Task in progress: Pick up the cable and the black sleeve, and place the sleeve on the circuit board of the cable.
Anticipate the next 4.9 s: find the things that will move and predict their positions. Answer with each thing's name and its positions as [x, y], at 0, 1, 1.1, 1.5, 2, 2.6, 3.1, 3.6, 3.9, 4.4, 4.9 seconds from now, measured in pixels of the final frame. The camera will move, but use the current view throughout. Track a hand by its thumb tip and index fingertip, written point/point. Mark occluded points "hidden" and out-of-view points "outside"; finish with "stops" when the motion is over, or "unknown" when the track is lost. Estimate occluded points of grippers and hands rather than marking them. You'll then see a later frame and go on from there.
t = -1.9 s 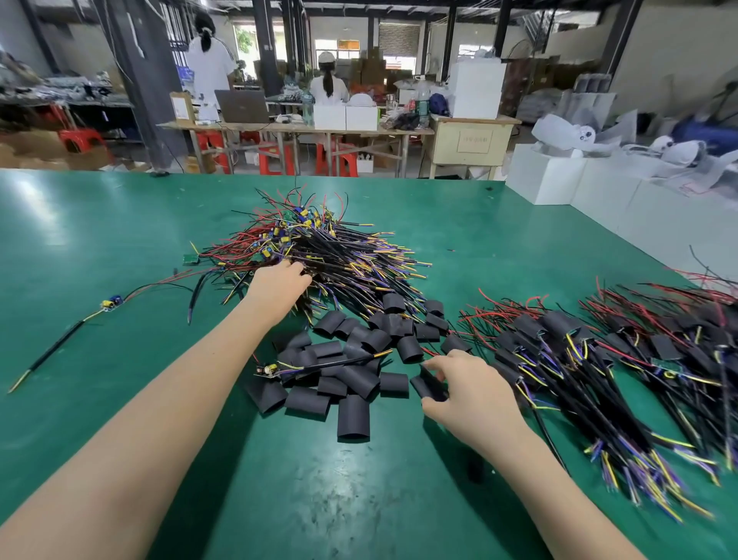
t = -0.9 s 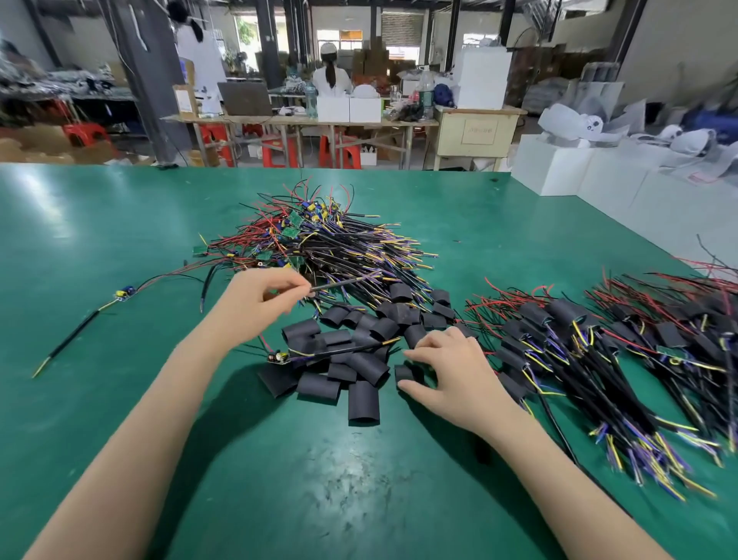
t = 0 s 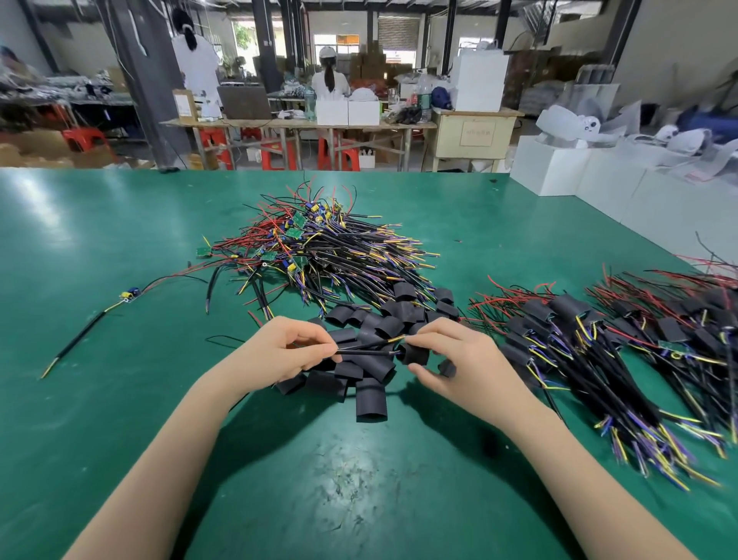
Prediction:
black cable with circuit board: [340, 351] [344, 383] [345, 384] [365, 361] [376, 353] [377, 363] [373, 366] [372, 366] [374, 365] [374, 362] [376, 359]
black sleeve: [415, 352] [415, 364] [412, 366] [397, 360] [404, 351] [399, 359] [394, 365] [393, 365] [394, 369] [395, 365] [395, 360]
left hand: [334, 345]/[338, 357] [355, 399]/[354, 371] [354, 403]/[353, 383] [376, 374]/[371, 345] [366, 366]/[373, 347] [365, 368]/[378, 357] [375, 378]/[377, 360] [375, 375]/[375, 358] [376, 376]/[376, 355] [372, 375]/[367, 340] [376, 371]/[367, 349]
right hand: [411, 367]/[407, 344] [411, 375]/[414, 360] [408, 377]/[411, 362] [393, 375]/[389, 350] [399, 361]/[400, 340] [394, 374]/[392, 350] [389, 379]/[388, 355] [387, 383]/[388, 351] [389, 385]/[383, 355] [387, 382]/[382, 350] [388, 375]/[383, 344]

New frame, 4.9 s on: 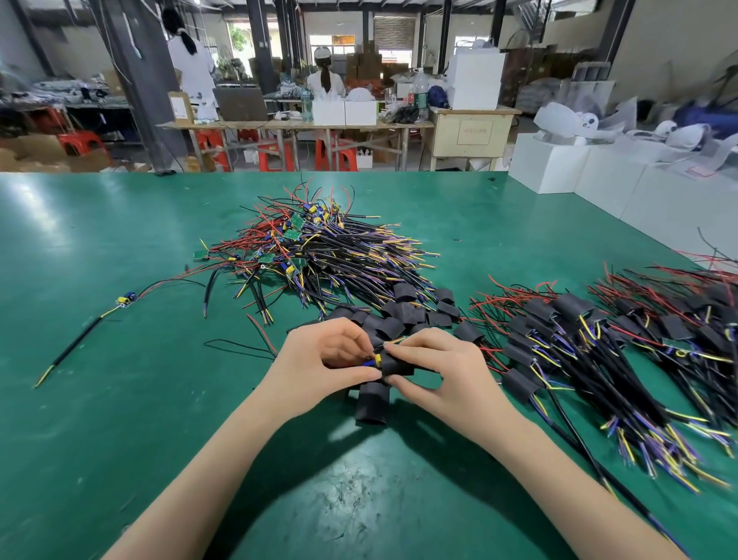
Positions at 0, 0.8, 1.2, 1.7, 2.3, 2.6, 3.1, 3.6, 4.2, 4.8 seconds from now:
black cable with circuit board: [377, 361] [378, 353] [375, 346] [377, 350] [388, 350] [389, 357] [374, 344] [377, 353] [568, 299] [573, 320]
black sleeve: [397, 363] [396, 351] [396, 345] [394, 348] [401, 344] [399, 354] [387, 349] [387, 350] [566, 295] [559, 302]
left hand: [377, 374]/[368, 352] [368, 367]/[373, 343] [369, 362]/[367, 345] [372, 364]/[372, 349] [381, 358]/[381, 345] [385, 367]/[377, 352] [363, 345]/[361, 340] [367, 358]/[361, 350] [340, 327]/[345, 310] [327, 341]/[333, 329]
right hand: [390, 378]/[384, 346] [395, 361]/[390, 321] [394, 365]/[399, 312] [382, 379]/[393, 313] [395, 362]/[396, 316] [388, 373]/[385, 329] [386, 367]/[373, 341] [391, 364]/[385, 324] [563, 296]/[578, 287] [454, 344]/[457, 339]

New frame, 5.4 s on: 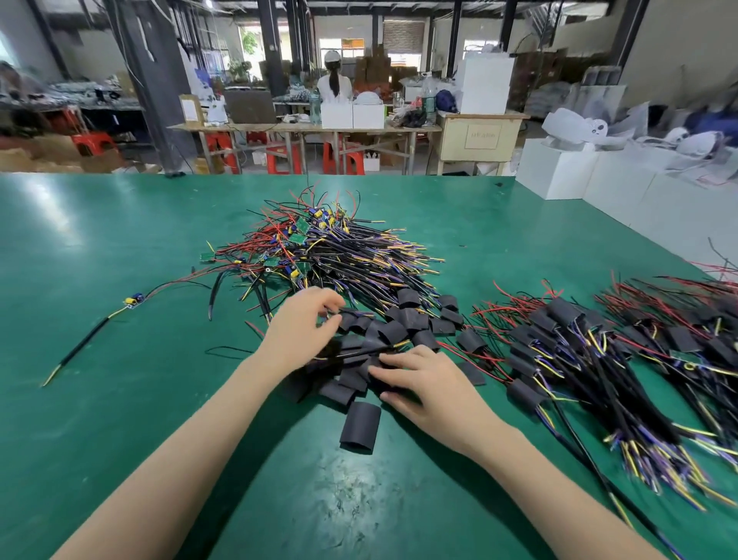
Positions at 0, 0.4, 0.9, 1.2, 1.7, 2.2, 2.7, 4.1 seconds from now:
black cable with circuit board: hidden hidden [287, 309] [269, 287] [293, 322] [303, 335] [343, 351] [376, 360]
black sleeve: [376, 373] [376, 373] [394, 384] [394, 387] [455, 337] [455, 336] [407, 358] [401, 362]
left hand: [336, 315]/[344, 303] [291, 299]/[307, 275] [280, 294]/[279, 292] [286, 281]/[279, 280] [303, 321]/[304, 324] [318, 337]/[314, 342] [358, 364]/[366, 351] [372, 372]/[374, 351]
right hand: [380, 391]/[367, 366] [380, 394]/[400, 391] [385, 396]/[404, 379] [391, 405]/[403, 381] [461, 351]/[454, 329] [458, 351]/[447, 326] [415, 375]/[405, 344] [400, 376]/[394, 347]

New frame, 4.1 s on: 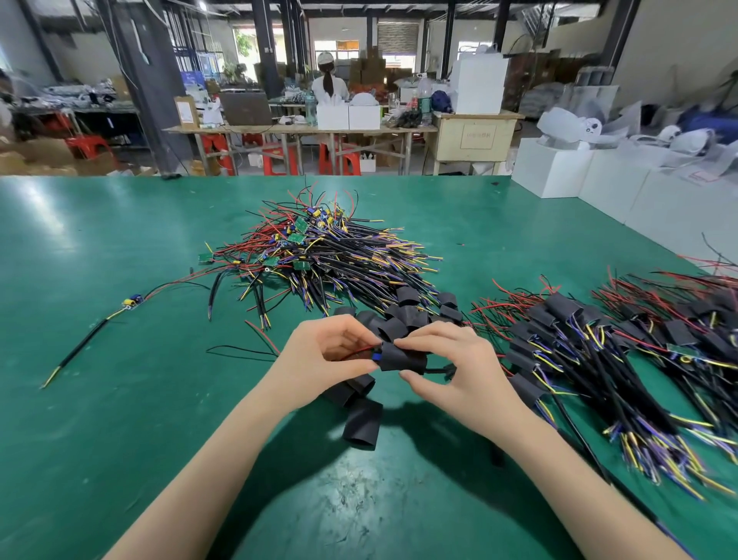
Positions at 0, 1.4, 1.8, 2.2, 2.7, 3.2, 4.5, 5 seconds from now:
black cable with circuit board: [378, 357] [382, 355] [381, 351] [378, 337] [579, 303] [594, 318] stops
black sleeve: [402, 358] [401, 357] [401, 353] [399, 340] [578, 301] stops
black cable with circuit board: hidden hidden hidden hidden hidden hidden [338, 311] [321, 294]
left hand: [374, 369]/[376, 348] [371, 359]/[369, 354] [374, 357]/[371, 346] [371, 346]/[367, 331] [348, 330]/[356, 316] [324, 289]/[334, 265] [339, 307]/[329, 309] [310, 291]/[316, 283]
right hand: [402, 372]/[396, 343] [400, 371]/[391, 341] [398, 368]/[397, 328] [403, 351]/[402, 317] [574, 305]/[608, 300] [440, 358]/[444, 342] [436, 366]/[438, 341] [402, 374]/[393, 334]

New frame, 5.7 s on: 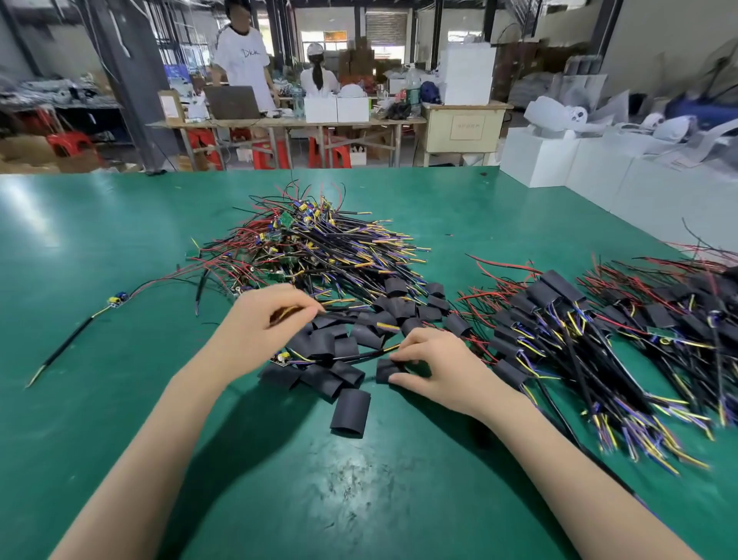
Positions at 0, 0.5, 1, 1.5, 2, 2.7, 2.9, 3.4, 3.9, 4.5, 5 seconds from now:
black cable with circuit board: [300, 309] [301, 314] [306, 318] [320, 342] [345, 368] [361, 360] [363, 360] [363, 355] [358, 359] [362, 359] [365, 356]
black sleeve: [389, 371] [413, 330] [416, 327] [395, 349] [398, 357] [388, 355] stops
left hand: [311, 310]/[322, 315] [302, 318]/[310, 318] [309, 320]/[317, 321] [338, 344]/[344, 345] [339, 383]/[344, 359] [357, 375]/[363, 339] [355, 363]/[356, 334] [358, 360]/[358, 349] stops
right hand: [386, 377]/[387, 357] [413, 341]/[416, 328] [415, 337]/[415, 319] [394, 361]/[394, 342] [397, 367]/[399, 353] [389, 367]/[386, 347] [388, 366]/[385, 343] [384, 368]/[383, 341] [380, 374]/[375, 347] stops

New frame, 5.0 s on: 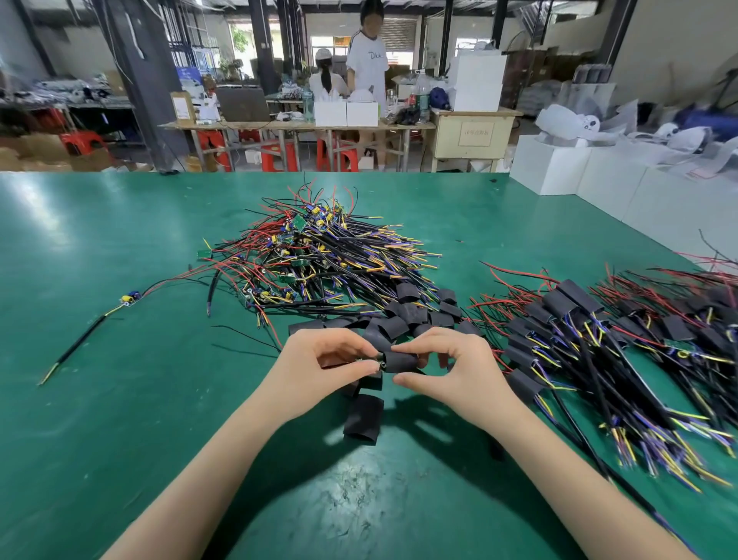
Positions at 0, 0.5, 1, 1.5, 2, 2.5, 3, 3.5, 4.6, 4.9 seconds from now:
black cable with circuit board: [379, 361] [377, 365] [376, 367] [378, 359] [378, 371] [372, 385] [376, 381] [554, 271] hidden hidden
black sleeve: [400, 361] [398, 368] [399, 369] [397, 365] [395, 376] [390, 386] [395, 378] [552, 268] hidden hidden
left hand: [373, 368]/[375, 359] [380, 370]/[380, 358] [370, 369]/[376, 354] [368, 366]/[371, 353] [380, 378]/[378, 367] [379, 393]/[368, 377] [379, 376]/[375, 371] [334, 321]/[340, 311] [304, 313]/[315, 294] [298, 314]/[305, 312]
right hand: [391, 377]/[391, 347] [389, 388]/[386, 357] [389, 388]/[392, 360] [390, 383]/[388, 356] [385, 391]/[377, 365] [374, 397]/[372, 370] [381, 391]/[378, 366] [548, 268]/[558, 249] [409, 350]/[395, 332] [418, 357]/[410, 346]

